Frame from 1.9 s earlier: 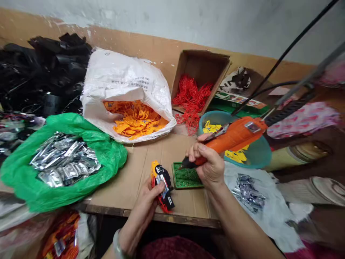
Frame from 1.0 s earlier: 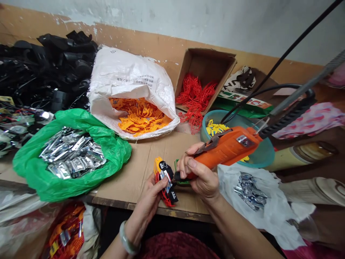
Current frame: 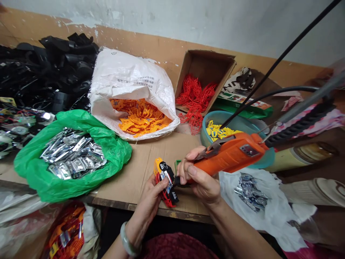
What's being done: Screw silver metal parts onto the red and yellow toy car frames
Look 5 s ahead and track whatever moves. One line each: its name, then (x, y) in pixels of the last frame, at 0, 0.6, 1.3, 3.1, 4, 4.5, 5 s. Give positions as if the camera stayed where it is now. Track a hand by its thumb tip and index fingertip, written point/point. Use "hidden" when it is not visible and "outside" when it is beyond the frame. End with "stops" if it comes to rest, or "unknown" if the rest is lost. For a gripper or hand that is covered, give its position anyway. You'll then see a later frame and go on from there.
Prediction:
orange electric screwdriver: (226, 155) (227, 157) (222, 147) (222, 109) stops
toy car with orange hood and red frame: (165, 183) (166, 182) (166, 180) hidden hidden hidden (137, 176)
handful of yellow plastic panels: hidden hidden hidden hidden (223, 143) (252, 143) (204, 148)
right hand: (189, 166)/(190, 158) (187, 167)/(189, 160) (191, 156)/(191, 150) (213, 132)/(213, 127) (218, 140)/(217, 136) (248, 127)/(239, 135) unknown

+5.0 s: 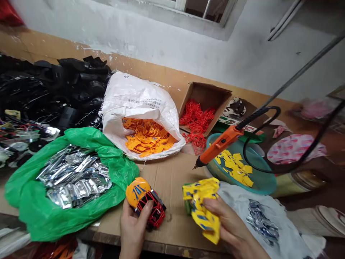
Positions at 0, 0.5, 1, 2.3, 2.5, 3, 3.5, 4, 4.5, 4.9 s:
toy car with orange hood and red frame: (147, 204) (147, 201) (145, 200) (165, 206) (164, 206) (168, 203) (167, 203) stops
handful of yellow plastic panels: (210, 171) (167, 174) (169, 173) (171, 171) stops
yellow roof panel with blue print: hidden hidden hidden (179, 213) (178, 211) (178, 198) (176, 198) (175, 197) (174, 197) (172, 203)
left hand: (149, 197)/(140, 191) (150, 196)/(140, 188) (148, 195)/(139, 190) (172, 208)/(159, 195) (170, 208)/(158, 194) (177, 203)/(166, 196) (178, 202)/(169, 196) (178, 202)/(168, 194) (178, 201)/(167, 194) (172, 206)/(162, 193)

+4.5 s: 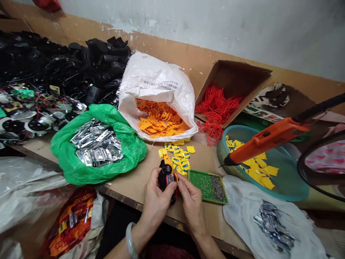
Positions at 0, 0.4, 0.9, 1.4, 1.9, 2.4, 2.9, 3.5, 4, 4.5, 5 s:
orange electric screwdriver: (264, 142) (264, 142) (264, 142) (264, 142) (280, 147) (276, 154) (251, 167) (238, 163) (247, 163) (254, 164) (247, 167)
toy car with orange hood and red frame: (168, 180) (166, 182) (167, 186) (167, 189) (171, 192) (173, 191) stops
yellow roof panel with blue print: (176, 178) (173, 182) (171, 187) (169, 187) (171, 191) (174, 190) (176, 192) stops
left hand: (178, 180)/(169, 172) (172, 183)/(165, 171) (177, 186)/(166, 173) (173, 187)/(167, 178) (175, 191)/(170, 181) (180, 191)/(173, 180) (181, 191)/(174, 180) stops
right hand: (179, 179)/(174, 172) (175, 186)/(172, 176) (173, 192)/(170, 179) (221, 162)/(248, 153) (230, 156)/(235, 155) (239, 163)/(252, 155) (216, 164)/(221, 160) (208, 162)/(209, 158) (215, 160)/(217, 156) (210, 166)/(211, 158) (203, 169)/(204, 163)

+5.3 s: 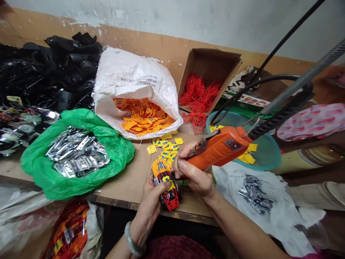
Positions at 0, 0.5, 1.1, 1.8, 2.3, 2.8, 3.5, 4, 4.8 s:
orange electric screwdriver: (217, 150) (217, 153) (211, 151) (227, 159) (220, 160) (242, 151) (230, 153) (229, 153) (228, 158)
yellow roof panel with blue print: (168, 184) (169, 184) (169, 184) (163, 182) (164, 180) stops
left hand: (172, 181)/(166, 173) (172, 180)/(167, 172) (173, 181)/(168, 173) (167, 181)/(159, 173) (168, 178)/(159, 170) (169, 176)/(160, 170) stops
right hand: (180, 161)/(183, 156) (179, 165)/(183, 160) (177, 163)/(181, 159) (199, 161)/(201, 156) (196, 163)/(197, 158) (206, 156)/(207, 150) (196, 161)/(196, 154) (194, 162)/(195, 155) (188, 168)/(191, 162)

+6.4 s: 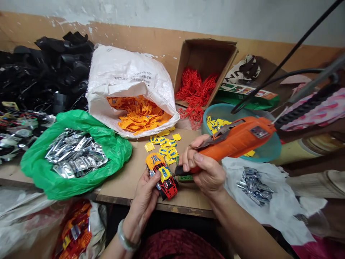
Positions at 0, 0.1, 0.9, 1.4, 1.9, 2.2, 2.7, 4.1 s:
orange electric screwdriver: (232, 142) (222, 144) (212, 149) (212, 151) (204, 137) (206, 106) stops
toy car with orange hood and red frame: (162, 176) (161, 176) (161, 177) (160, 178) (152, 175) (149, 174) (150, 177) (132, 184)
yellow roof panel with blue print: (164, 173) (164, 174) (164, 174) (164, 176) (157, 173) (155, 174) (157, 176) hidden
left hand: (163, 170)/(161, 164) (163, 170)/(160, 165) (163, 170)/(160, 163) (164, 171)/(160, 165) (154, 169)/(151, 163) (140, 167)/(144, 163) (144, 173)/(147, 172) (139, 171)/(147, 176)
right hand: (196, 153)/(196, 146) (188, 155)/(189, 148) (180, 162)/(182, 153) (178, 165)/(181, 159) (179, 148)/(187, 135) (158, 179)/(165, 154) (148, 178)/(147, 162) (114, 179)/(101, 172)

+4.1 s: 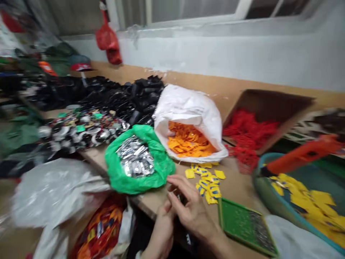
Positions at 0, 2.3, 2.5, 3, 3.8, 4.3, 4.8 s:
black toy car body: hidden (191, 226) (196, 235) (202, 218) (206, 216) (194, 219) (199, 226)
red plastic roll cage frame: hidden (230, 220) (200, 227) (230, 216) (204, 210) (196, 217) (201, 225)
left hand: (188, 195)/(190, 203) (192, 203)/(193, 203) (197, 204)/(201, 202) (197, 200)/(196, 195) (211, 206)/(208, 199) (198, 204)/(193, 196) (210, 218)/(197, 203)
right hand: (173, 192)/(167, 181) (230, 235)/(218, 193) (215, 242)/(190, 219) (218, 216)/(215, 195) (207, 211)/(202, 190) (210, 224)/(200, 203) (209, 231)/(202, 210)

